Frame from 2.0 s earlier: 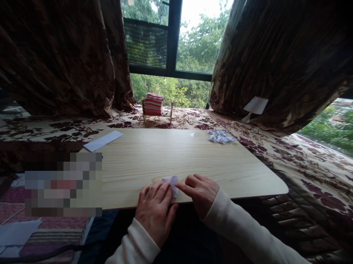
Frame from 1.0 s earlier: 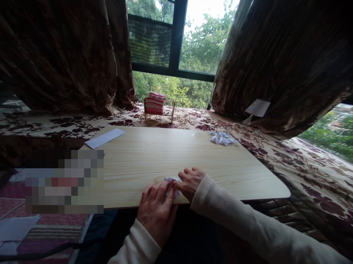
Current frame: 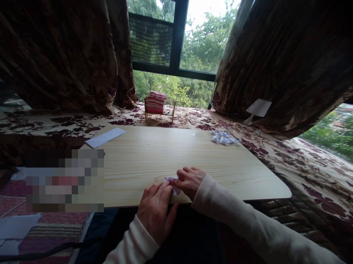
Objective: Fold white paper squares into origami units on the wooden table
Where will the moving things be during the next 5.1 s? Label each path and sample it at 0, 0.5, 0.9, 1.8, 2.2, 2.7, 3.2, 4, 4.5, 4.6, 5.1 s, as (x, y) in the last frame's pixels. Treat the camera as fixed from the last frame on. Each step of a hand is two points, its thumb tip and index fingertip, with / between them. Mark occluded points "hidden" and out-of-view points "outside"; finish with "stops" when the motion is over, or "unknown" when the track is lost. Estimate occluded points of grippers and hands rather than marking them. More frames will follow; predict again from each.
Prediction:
left hand: (175, 202)/(176, 187) (181, 205)/(178, 188) (182, 205)/(181, 188) stops
right hand: (176, 185)/(173, 185) (192, 200)/(178, 186) (192, 195)/(182, 181) (189, 183)/(187, 177) (180, 182)/(182, 180) (183, 181)/(184, 184) (176, 178)/(177, 175) (179, 183)/(183, 189) (185, 183)/(178, 180) (185, 183)/(177, 179) (183, 184)/(178, 183)

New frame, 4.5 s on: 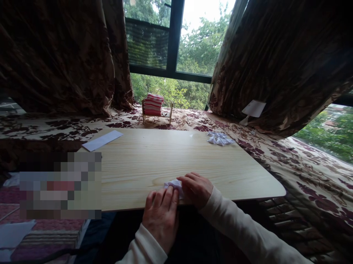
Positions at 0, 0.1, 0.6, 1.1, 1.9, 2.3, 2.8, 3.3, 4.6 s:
small folded white origami paper: (175, 187) (175, 187) (175, 187) (175, 187) (174, 188) (175, 189) (175, 187) (174, 187) (181, 194)
left hand: (177, 207)/(179, 190) (177, 207)/(179, 190) (178, 207)/(180, 190) (178, 207)/(179, 189) (178, 207)/(179, 189) (176, 208)/(179, 191) (174, 206)/(179, 191) (172, 208)/(178, 193) (174, 196)/(177, 191)
right hand: (183, 184)/(176, 181) (182, 184)/(175, 180) (181, 185)/(175, 184) (181, 187)/(176, 185) (179, 188)/(173, 185) (183, 190)/(178, 187) (182, 192)/(176, 192) (177, 192)/(172, 188) (191, 191)/(182, 181)

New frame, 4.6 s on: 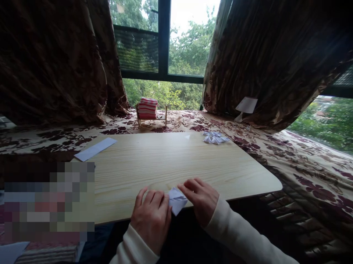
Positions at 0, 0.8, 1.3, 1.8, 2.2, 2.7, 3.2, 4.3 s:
small folded white origami paper: (176, 200) (176, 202) (176, 197) (179, 201) (176, 192) (173, 191) (173, 193) (176, 196)
left hand: (168, 203)/(172, 197) (173, 207)/(176, 194) (171, 187)/(171, 186) (172, 189)/(172, 194) (171, 188)/(172, 188) (168, 185)/(167, 189) (169, 187)/(169, 183) (170, 190)/(169, 191)
right hand: (186, 195)/(177, 186) (174, 196)/(172, 188) (181, 194)/(181, 192) (182, 194)/(182, 191) (178, 183)/(178, 179) (177, 186)/(176, 180) (175, 187)/(177, 188) (177, 188)/(177, 189)

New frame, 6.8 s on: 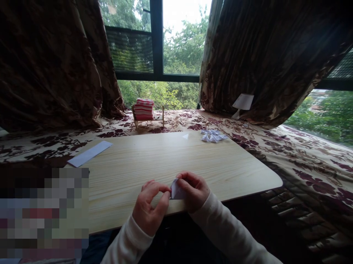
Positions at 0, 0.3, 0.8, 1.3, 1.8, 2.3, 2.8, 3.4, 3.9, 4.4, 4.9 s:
left hand: (169, 194)/(172, 195) (170, 190)/(172, 194) (176, 192)/(178, 197) (177, 183)/(174, 186) (181, 183)/(182, 192) (178, 185)/(177, 194) (174, 189)/(176, 196) (171, 182)/(173, 190) (169, 182)/(172, 186) (169, 175)/(170, 182) (171, 178)/(171, 186)
right hand: (179, 180)/(177, 181) (177, 181)/(176, 182) (180, 181)/(180, 183) (181, 180)/(181, 182) (181, 179)/(182, 181) (180, 179)/(181, 182) (181, 175)/(179, 178) (178, 178)/(175, 180) (185, 169)/(179, 183) (175, 178)/(174, 185) (176, 178)/(176, 187)

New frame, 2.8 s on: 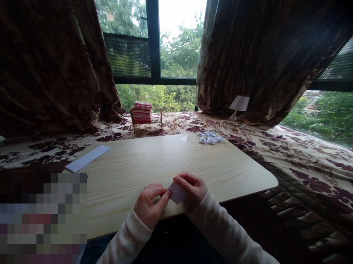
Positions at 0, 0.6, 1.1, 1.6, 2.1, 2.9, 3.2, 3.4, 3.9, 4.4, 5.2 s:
small folded white origami paper: (176, 192) (173, 189) (171, 187) (170, 191) (173, 194) (173, 188) (174, 188) (173, 187) (174, 191) (170, 180) (166, 182)
left hand: (171, 192)/(173, 199) (168, 185)/(170, 193) (166, 185)/(169, 189) (166, 178)/(167, 185) (167, 181)/(168, 189) (170, 184)/(172, 190) (170, 184)/(171, 194) (170, 185)/(171, 193) (171, 185)/(172, 194) (164, 181)/(166, 187) (171, 185)/(173, 184)
right hand: (177, 178)/(176, 181) (174, 181)/(172, 183) (181, 172)/(176, 186) (172, 181)/(171, 188) (172, 181)/(173, 190) (175, 175)/(176, 186) (178, 176)/(178, 188) (177, 176)/(176, 186) (175, 177)/(173, 185) (177, 176)/(173, 180) (175, 181)/(175, 174)

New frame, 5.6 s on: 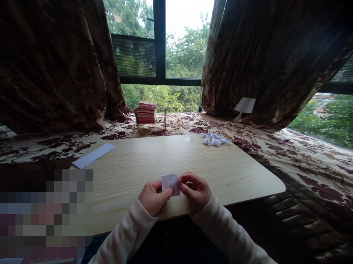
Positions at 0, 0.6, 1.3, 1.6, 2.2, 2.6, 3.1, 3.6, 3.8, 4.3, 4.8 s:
small folded white origami paper: (170, 185) (171, 187) (170, 186) (170, 185) (168, 185) (170, 185) (174, 194) (169, 183) (168, 183) (169, 185) (171, 188)
left hand: (175, 190)/(178, 191) (174, 189)/(174, 198) (174, 187)/(173, 197) (174, 187)/(173, 197) (173, 184)/(172, 196) (174, 186)/(177, 191) (178, 190)/(177, 196) (172, 180)/(173, 179) (172, 181)/(173, 179) (171, 178)/(173, 179) (173, 182)/(176, 182)
right hand: (178, 184)/(178, 184) (182, 187)/(178, 187) (184, 191)/(175, 190) (183, 191)/(175, 191) (182, 190)/(175, 189) (178, 189)/(179, 190) (180, 184)/(182, 191) (177, 189)/(179, 176) (177, 191)/(177, 177) (178, 189)/(176, 178) (179, 185)/(178, 185)

